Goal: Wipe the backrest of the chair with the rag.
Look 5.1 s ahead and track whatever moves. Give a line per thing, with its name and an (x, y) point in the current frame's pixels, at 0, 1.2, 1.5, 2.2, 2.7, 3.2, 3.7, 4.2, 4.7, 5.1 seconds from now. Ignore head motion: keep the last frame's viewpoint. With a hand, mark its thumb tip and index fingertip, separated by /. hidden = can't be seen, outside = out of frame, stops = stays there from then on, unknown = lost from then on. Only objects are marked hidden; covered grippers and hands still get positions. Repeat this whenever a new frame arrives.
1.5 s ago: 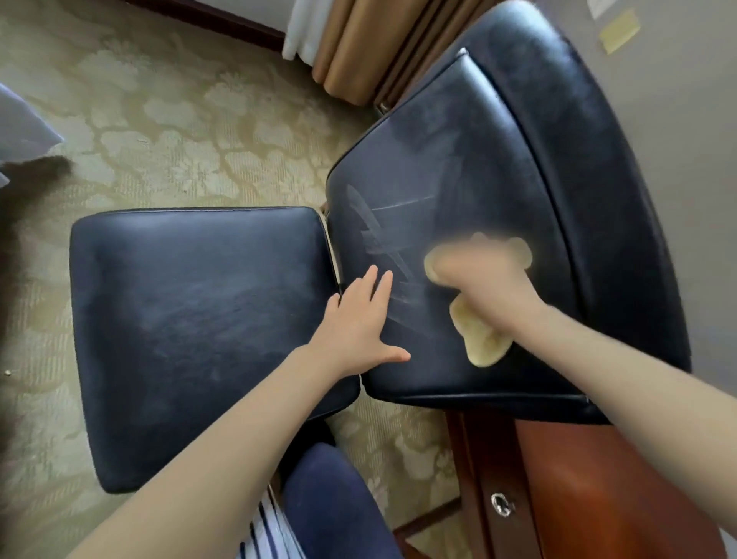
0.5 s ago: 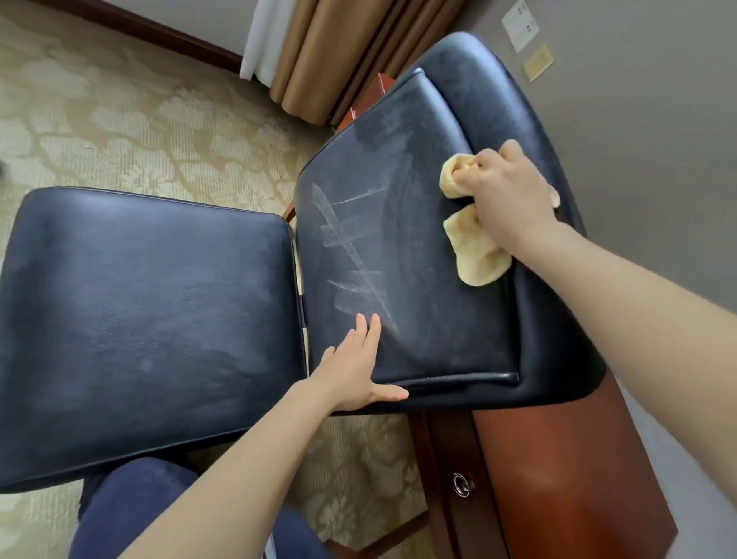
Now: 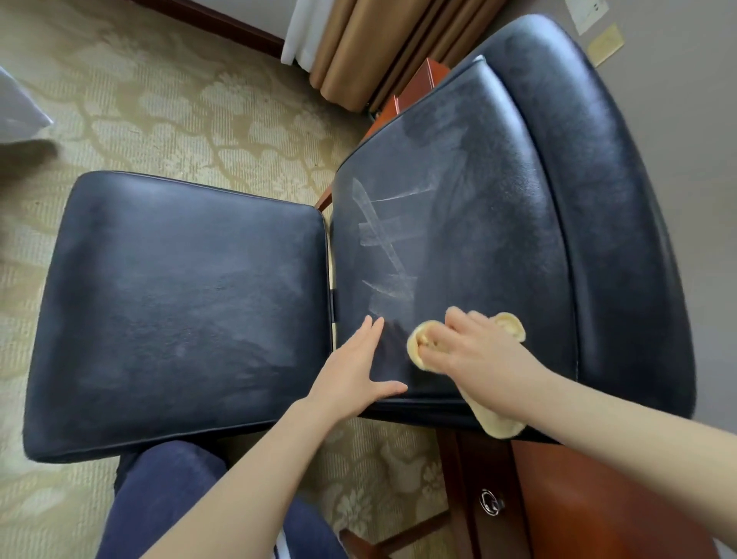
yellow rag: (466, 363) (428, 315) (468, 385) (467, 179) (408, 192) (406, 313) (474, 220) (406, 185) (380, 280) (408, 365)
black leather chair: (368, 277) (371, 281) (377, 287) (376, 271) (367, 261) (365, 271) (372, 282) (361, 274) (362, 305) (381, 302)
left hand: (409, 383)/(382, 308) (406, 369)/(369, 297) (407, 392)/(373, 317) (379, 316)/(348, 250) (376, 316)/(346, 246) (375, 362)/(341, 280) (382, 358)/(344, 280) (397, 375)/(357, 305) (393, 368)/(348, 320) (364, 370)/(337, 325)
right hand: (468, 364)/(454, 370) (407, 300)/(399, 306) (442, 366)/(423, 377) (455, 142)/(446, 148) (396, 169)/(390, 166) (377, 323)/(377, 314) (458, 209)/(444, 221) (394, 174)/(392, 165) (367, 278)/(364, 274) (389, 367)/(382, 364)

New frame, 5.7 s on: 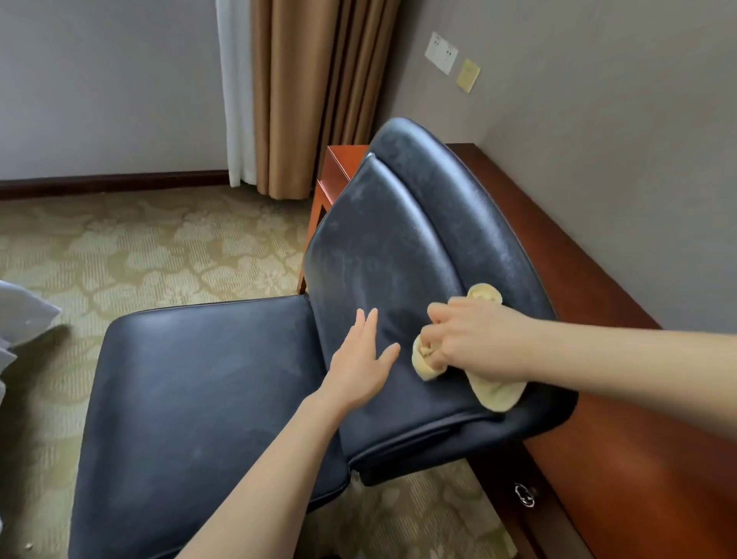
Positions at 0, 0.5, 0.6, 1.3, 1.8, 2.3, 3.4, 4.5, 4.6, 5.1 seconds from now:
yellow rag: (472, 352) (416, 244) (404, 224) (346, 202) (318, 251) (352, 296) (382, 231) (500, 374) (528, 343) (464, 199)
black leather chair: (340, 340) (347, 326) (353, 322) (325, 289) (324, 311) (328, 323) (332, 327) (345, 332) (352, 316) (372, 309)
left hand: (395, 341)/(372, 303) (376, 339)/(337, 302) (378, 339)/(338, 299) (368, 332)/(344, 284) (324, 323)/(315, 303) (316, 329)/(308, 308) (381, 375)/(354, 319) (430, 358)/(398, 263) (446, 361)/(418, 257) (469, 387)/(433, 275)
right hand: (449, 346)/(438, 364) (406, 227)/(388, 242) (396, 212)/(380, 224) (332, 197)/(333, 194) (306, 253)/(308, 250) (347, 303)/(340, 306) (374, 227)/(364, 235) (515, 382)/(505, 399) (526, 349)/(510, 366) (460, 186)/(447, 194)

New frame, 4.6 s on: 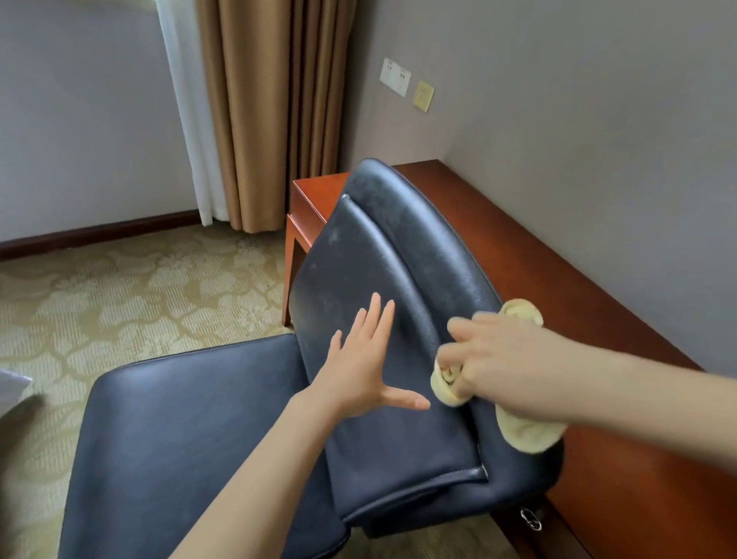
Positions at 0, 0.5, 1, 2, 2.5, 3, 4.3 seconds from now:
yellow rag: (507, 380) (428, 233) (487, 369) (459, 286) (502, 394) (498, 398) (374, 360)
black leather chair: (328, 369) (348, 358) (348, 387) (365, 408) (361, 406) (361, 394) (323, 362)
left hand: (429, 404)/(389, 297) (456, 429)/(407, 313) (455, 428)/(406, 314) (445, 395)/(434, 313) (398, 371)/(430, 309) (399, 383)/(421, 325) (362, 408)/(347, 347)
right hand: (506, 388)/(493, 406) (422, 221)/(411, 229) (469, 394)/(471, 388) (455, 269)/(436, 268) (499, 418)/(479, 430) (504, 407)/(477, 413) (373, 366)/(359, 356)

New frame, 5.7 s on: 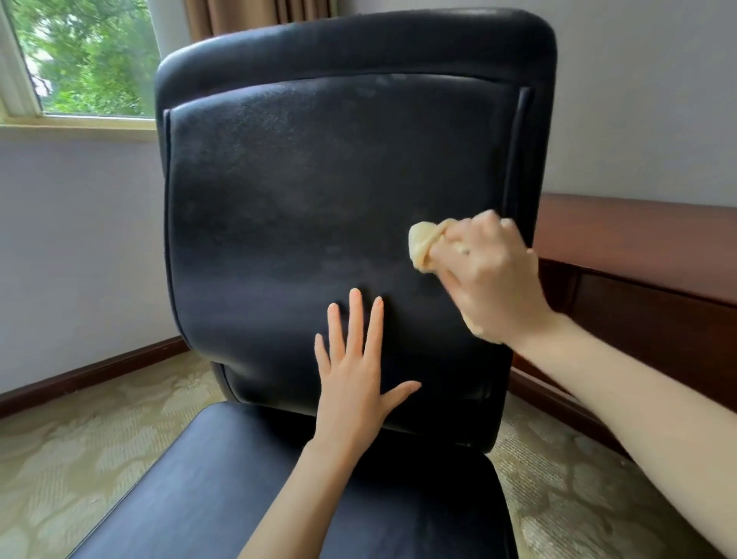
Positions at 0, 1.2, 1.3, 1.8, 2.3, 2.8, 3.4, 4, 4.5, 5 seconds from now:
yellow rag: (443, 256) (363, 301) (376, 343) (409, 287) (331, 259) (399, 372) (447, 227) (460, 393) (372, 194) (324, 310)
black leather chair: (340, 277) (332, 272) (332, 279) (331, 278) (332, 295) (324, 291) (320, 293) (318, 292) (320, 292) (338, 278)
left hand: (413, 376)/(366, 300) (360, 383)/(306, 320) (354, 385)/(303, 320) (338, 385)/(298, 319) (328, 387)/(296, 324) (338, 398)/(299, 339) (356, 395)/(317, 337) (348, 398)/(318, 331) (334, 397)/(317, 334) (299, 394)/(278, 341)
right hand: (455, 261)/(443, 269) (368, 301)/(365, 318) (374, 341)/(381, 357) (410, 268)/(405, 284) (334, 265)/(317, 263) (406, 375)/(397, 374) (447, 220)/(431, 224) (456, 396)/(456, 406) (377, 176)/(361, 175) (328, 317)/(316, 321)

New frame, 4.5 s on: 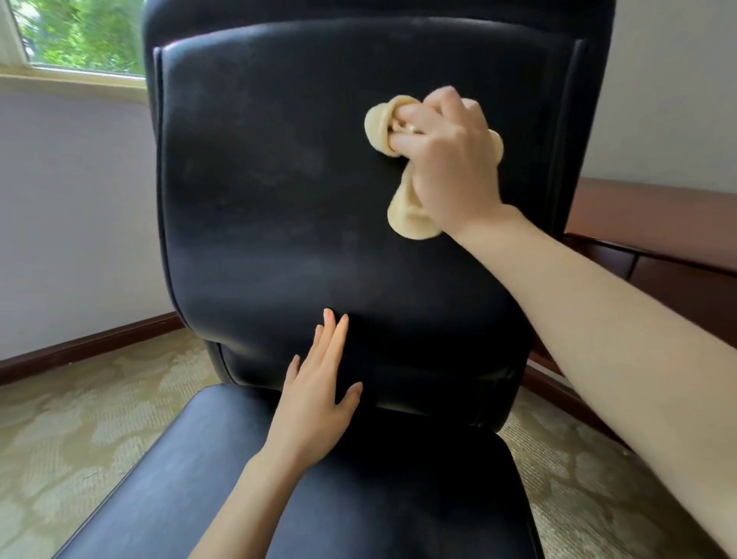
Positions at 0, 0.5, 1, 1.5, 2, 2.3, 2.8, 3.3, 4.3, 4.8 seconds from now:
yellow rag: (412, 156) (347, 286) (395, 294) (301, 178) (306, 315) (337, 313) (228, 143) (201, 273) (228, 150) (187, 269)
black leather chair: (346, 265) (364, 252) (372, 249) (373, 276) (366, 258) (366, 255) (348, 232) (331, 239) (349, 249) (332, 268)
left hand: (356, 380)/(342, 311) (318, 375)/(297, 317) (289, 373)/(251, 315) (251, 345)/(205, 288) (252, 345)/(214, 282) (239, 353)/(204, 293) (221, 351)/(172, 299) (203, 357)/(194, 298) (184, 368)/(181, 290) (176, 384)/(170, 323)
right hand: (421, 134)/(401, 133) (351, 294)/(338, 297) (401, 285)/(391, 302) (299, 187)/(277, 157) (317, 330)/(307, 328) (342, 308)/(335, 311) (218, 139)/(192, 116) (210, 294)/(194, 284) (218, 158)/(201, 146) (175, 300)/(165, 287)

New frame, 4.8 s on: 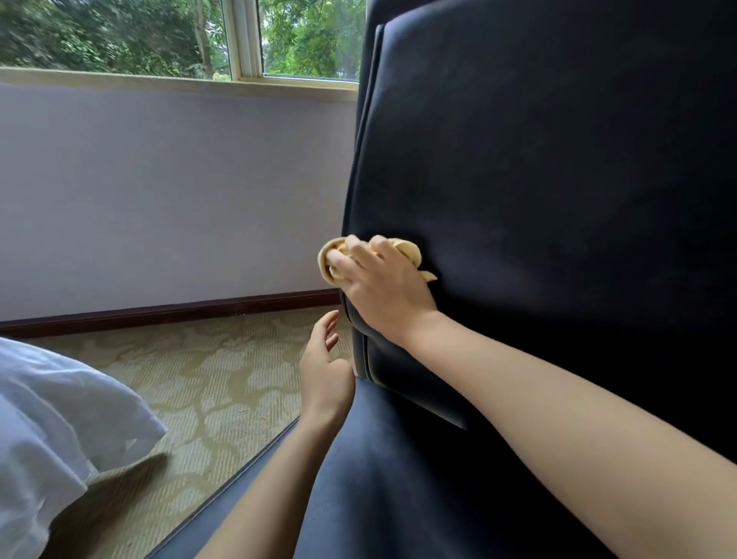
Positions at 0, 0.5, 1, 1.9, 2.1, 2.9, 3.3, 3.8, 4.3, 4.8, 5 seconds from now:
yellow rag: (363, 258) (408, 325) (635, 461) (695, 257) (653, 420) (610, 148) (567, 422) outside outside outside outside
black leather chair: (518, 282) (518, 282) (591, 302) (576, 290) (582, 282) (559, 296) (560, 294) (542, 274) (549, 259) (561, 264) (558, 262)
left hand: (332, 372)/(337, 309) (342, 375)/(340, 305) (422, 377)/(417, 286) (426, 372)/(430, 279) (426, 370)/(432, 278) (416, 368)/(431, 274) (411, 372)/(428, 281) (432, 376)/(430, 290) (683, 418)/(669, 264) (730, 470)/(699, 269) (725, 464)/(695, 265)
right hand: (347, 288)/(339, 272) (413, 346)/(419, 317) (669, 487)/(676, 470) (707, 292)/(654, 278) (671, 453)/(637, 443) (590, 190)/(568, 173) (587, 457)/(563, 435) outside outside outside outside

